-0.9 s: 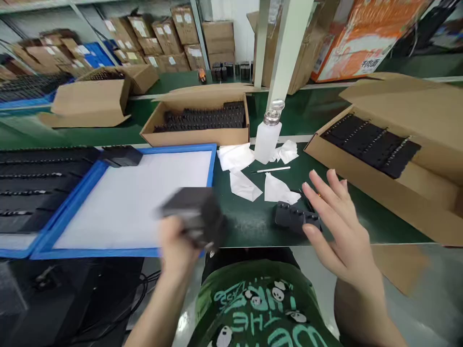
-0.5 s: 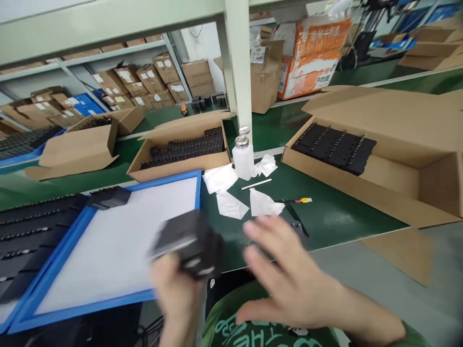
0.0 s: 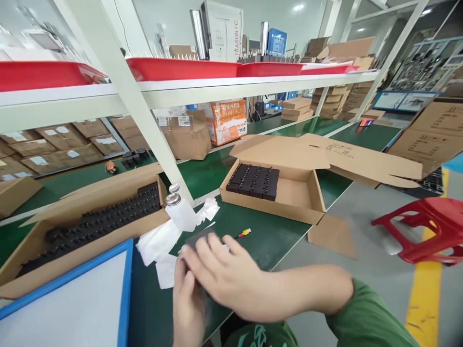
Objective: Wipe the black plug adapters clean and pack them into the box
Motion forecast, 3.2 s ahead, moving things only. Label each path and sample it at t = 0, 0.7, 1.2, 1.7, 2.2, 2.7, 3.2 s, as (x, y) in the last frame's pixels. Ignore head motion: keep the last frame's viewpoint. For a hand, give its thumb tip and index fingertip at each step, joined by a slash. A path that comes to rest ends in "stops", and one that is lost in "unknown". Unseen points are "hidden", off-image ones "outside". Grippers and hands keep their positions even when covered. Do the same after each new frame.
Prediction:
bunch of black plug adapters: (199, 249) (283, 178) (272, 183) stops
bunch of black plug adapters: (226, 277) (226, 277) (241, 278) (161, 286) (137, 317) (154, 302) hidden
right hand: (205, 272)/(188, 246) (281, 180)/(285, 177) (276, 183)/(287, 154) (178, 325)/(153, 282) (171, 289)/(153, 249) (185, 276)/(172, 252) (168, 276)/(152, 256)

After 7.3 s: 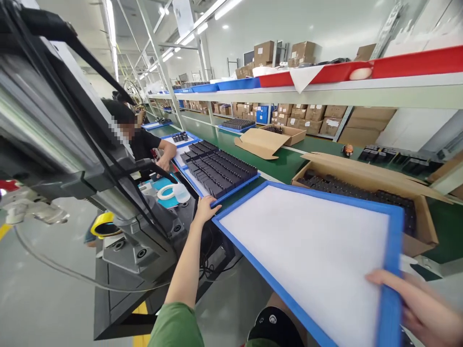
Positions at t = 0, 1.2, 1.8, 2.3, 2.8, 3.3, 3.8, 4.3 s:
empty blue tray with white liner: hidden hidden hidden (236, 175) (221, 178) (217, 176) stops
blue tray full of black adapters: (217, 171) (237, 205) (274, 269) (283, 270) (289, 270) (277, 258) (282, 244) (284, 225)
left hand: (220, 203)/(217, 199) (253, 247)/(251, 241) (309, 336)/(303, 328) unknown

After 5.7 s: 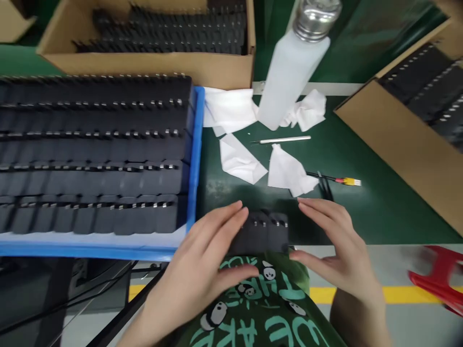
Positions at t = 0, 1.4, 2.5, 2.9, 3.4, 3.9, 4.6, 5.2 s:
row of black plug adapters: (259, 232) (273, 235) (279, 227) (255, 224) stops
small bunch of black plug adapters: (148, 216) (164, 230) hidden hidden hidden hidden hidden hidden
black tweezers: (326, 188) (326, 188) (326, 188) (328, 193) (422, 245) (410, 287) (402, 276) (402, 274)
left hand: (247, 262)/(244, 213) (184, 227)/(166, 215) (265, 242)/(252, 214) (243, 252)/(234, 205) (294, 258)/(297, 229) (306, 231)/(312, 212) stops
right hand: (292, 247)/(302, 206) (253, 255)/(261, 222) (301, 278)/(300, 206) (330, 225)/(337, 193) (414, 242)/(424, 235) (363, 280)/(362, 256) (343, 262)/(356, 261) (342, 263)/(353, 263)

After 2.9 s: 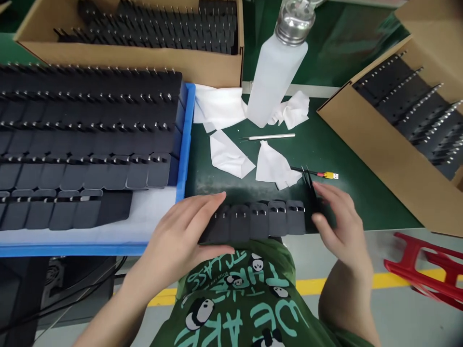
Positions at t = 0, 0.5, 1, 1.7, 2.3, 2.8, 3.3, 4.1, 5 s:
black tweezers: (310, 188) (385, 222) (374, 239) (364, 238) (364, 240) (408, 238) (329, 190) (329, 190) (330, 195)
left hand: (229, 242)/(220, 197) (275, 244)/(278, 216) (288, 220)/(293, 202) (289, 220)/(293, 202) (288, 220)/(293, 201) (298, 253)/(296, 238) (241, 246)/(262, 233) (266, 243)/(275, 233) (274, 299)/(271, 259)
right hand: (309, 215)/(315, 185) (374, 222)/(380, 215) (333, 257)/(332, 236) (318, 244)/(328, 242) (318, 246)/(326, 243) (395, 230)/(389, 235) (350, 209)/(332, 191) (286, 241)/(310, 217) (334, 199)/(323, 188)

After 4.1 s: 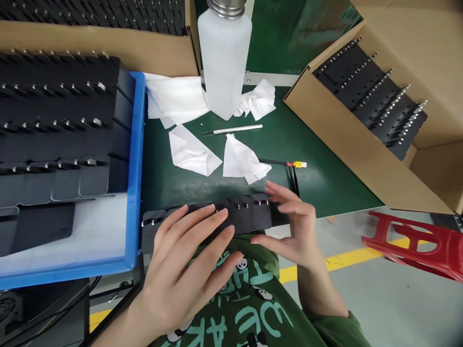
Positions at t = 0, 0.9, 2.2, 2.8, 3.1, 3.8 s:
single black plug adapter: hidden (196, 289) (180, 339) (173, 345) (176, 343) (179, 342)
black tweezers: (292, 179) (298, 184) (287, 315) (274, 305) (271, 301) (272, 296)
left hand: (229, 244)/(233, 232) (222, 308)/(213, 266) outside/(197, 305) outside/(191, 308) outside/(192, 306) outside/(194, 306)
right hand: (253, 237)/(272, 210) (300, 188)/(291, 178) unknown

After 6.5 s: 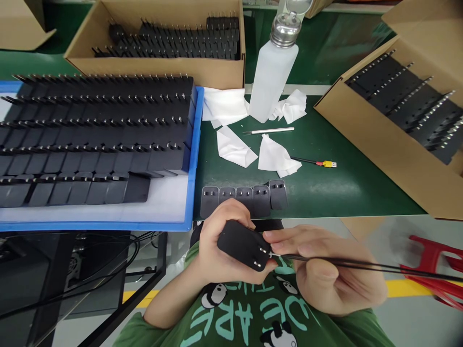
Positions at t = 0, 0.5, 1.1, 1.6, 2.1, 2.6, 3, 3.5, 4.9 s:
single black plug adapter: (245, 245) (245, 246) (254, 238) (288, 255) (306, 254) (310, 200) (297, 202) (297, 207) (292, 199)
black tweezers: hidden hidden (411, 184) (313, 170) (313, 170) (313, 170) (313, 170) (313, 170) hidden
left hand: (279, 264)/(249, 230) (278, 264)/(250, 231) (286, 263)/(259, 226) (324, 291)/(308, 243) (314, 270)/(320, 234) (248, 244)/(237, 183) (231, 222)/(221, 164) (230, 216)/(226, 165) (221, 213)/(214, 165)

